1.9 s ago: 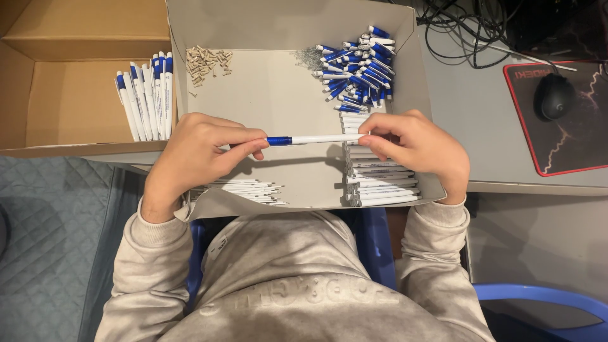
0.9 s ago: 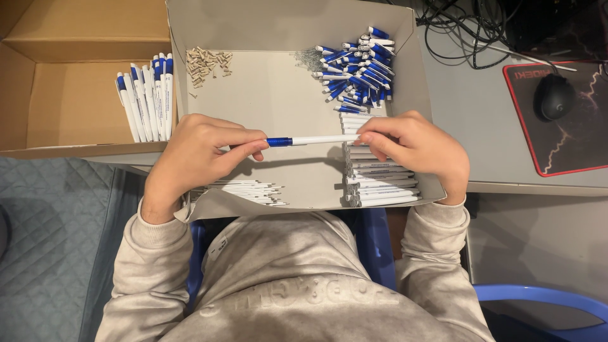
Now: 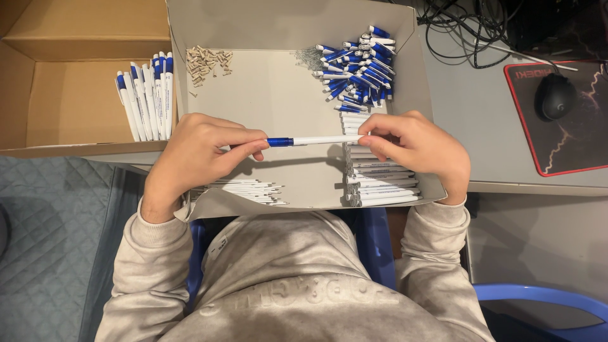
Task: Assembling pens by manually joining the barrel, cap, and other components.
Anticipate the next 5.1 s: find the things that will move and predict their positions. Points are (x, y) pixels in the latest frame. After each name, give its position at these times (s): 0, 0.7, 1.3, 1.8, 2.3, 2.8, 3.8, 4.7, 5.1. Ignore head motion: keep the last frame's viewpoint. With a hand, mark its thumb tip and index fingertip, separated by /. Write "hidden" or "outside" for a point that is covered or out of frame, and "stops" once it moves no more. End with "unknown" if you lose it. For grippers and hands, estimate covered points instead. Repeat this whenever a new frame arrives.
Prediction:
white pen barrel: (331, 140) (331, 140) (332, 141) (332, 142) (332, 141) (334, 140) (373, 112) (383, 145) (383, 142)
blue pen cap with white clip: (278, 142) (279, 142) (280, 143) (280, 144) (280, 144) (281, 144) (207, 52) hidden hidden
small beige pen plunger: hidden hidden hidden hidden hidden hidden (330, 98) (343, 128) (342, 123)
left hand: (259, 144)/(274, 140) (258, 144)/(275, 142) (258, 144)/(275, 142) (259, 144)/(276, 142) (258, 143)/(275, 143) (259, 145)/(276, 144) (187, 49)/(189, 47) unknown
right hand: (365, 137)/(361, 143) (366, 140)/(360, 144) (366, 140)/(359, 144) (367, 143)/(361, 148) (364, 137)/(361, 149) (369, 141)/(362, 142) (397, 125)/(396, 129) (408, 157)/(406, 162) (407, 154)/(403, 163)

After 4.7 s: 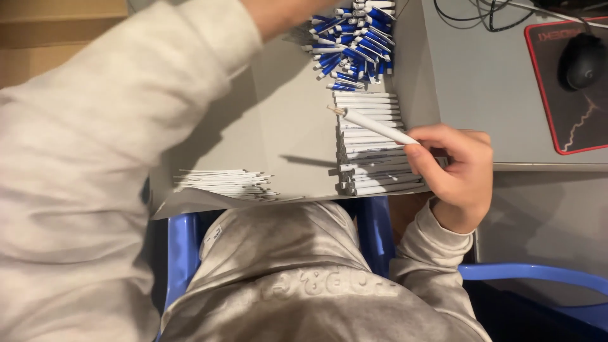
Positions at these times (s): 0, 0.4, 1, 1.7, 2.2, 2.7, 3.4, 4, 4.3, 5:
white pen barrel: (381, 128) (381, 125) (387, 99) (367, 108) (368, 115) (366, 115) (344, 122) (359, 122) (365, 127) (375, 122)
small beige pen plunger: (335, 110) (335, 105) (344, 70) hidden hidden hidden hidden hidden hidden hidden
thin white ink refill: hidden hidden hidden hidden hidden hidden hidden (294, 121) (290, 124) (280, 129)
right hand: (409, 141)/(406, 147) (408, 138)/(403, 148) (418, 122)/(413, 130) (380, 114)/(371, 111) (379, 124)/(376, 119) (374, 122)/(370, 116) (336, 133)/(325, 112) (359, 122)/(324, 113) (353, 129)/(340, 119) (359, 115)/(356, 124)

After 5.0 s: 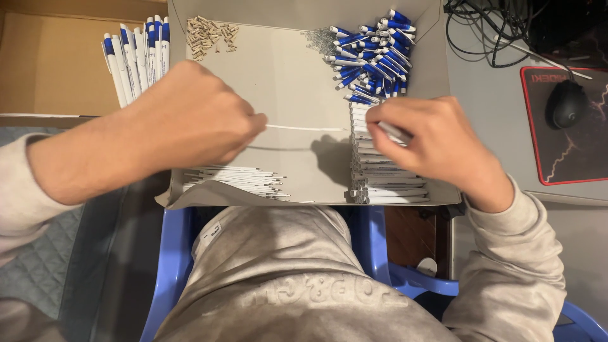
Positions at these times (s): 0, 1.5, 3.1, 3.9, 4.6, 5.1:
left hand: (226, 114)/(212, 133) (110, 23)/(94, 34) unknown

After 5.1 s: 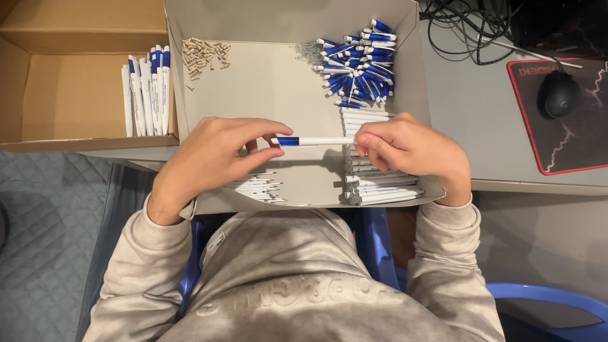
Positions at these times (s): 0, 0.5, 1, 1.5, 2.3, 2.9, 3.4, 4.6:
left hand: (278, 151)/(291, 134) (278, 148)/(292, 142) (277, 144)/(274, 150) (279, 155)/(287, 144) (267, 144)/(279, 144) stops
right hand: (361, 137)/(365, 158) (360, 141)/(369, 161) (360, 143)/(368, 160) (361, 138)/(365, 159) (365, 141)/(359, 147) (366, 135)/(363, 150) stops

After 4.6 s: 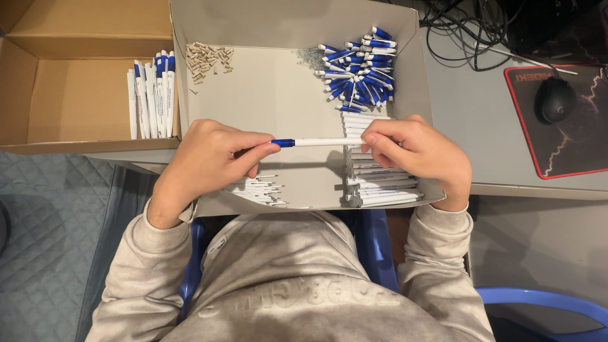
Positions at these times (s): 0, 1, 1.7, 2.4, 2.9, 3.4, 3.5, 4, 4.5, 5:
right hand: (369, 135)/(367, 155) (370, 140)/(362, 148) (370, 139)/(361, 147) (372, 137)/(365, 151) (371, 139)/(363, 146) (370, 141)/(363, 146) (372, 140)/(363, 145) (370, 140)/(360, 145) stops

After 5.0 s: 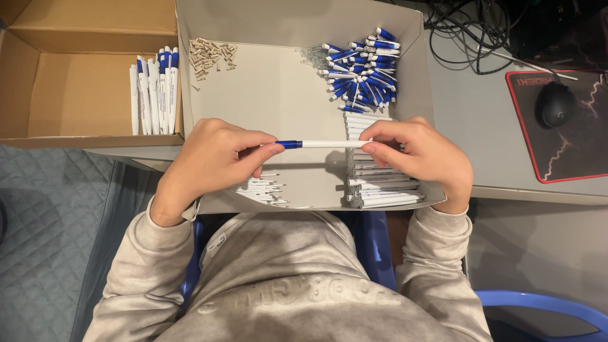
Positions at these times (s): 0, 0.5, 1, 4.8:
white pen barrel: (337, 144) (338, 143) (347, 134) (359, 131)
blue pen cap with white clip: (288, 144) (290, 145) (282, 129) hidden
left hand: (271, 147)/(282, 153) (272, 143)/(272, 162) (263, 126)/(279, 130) unknown
right hand: (371, 144)/(358, 147) (373, 144)/(360, 145) (380, 139)/(364, 137) (391, 140)/(388, 143)

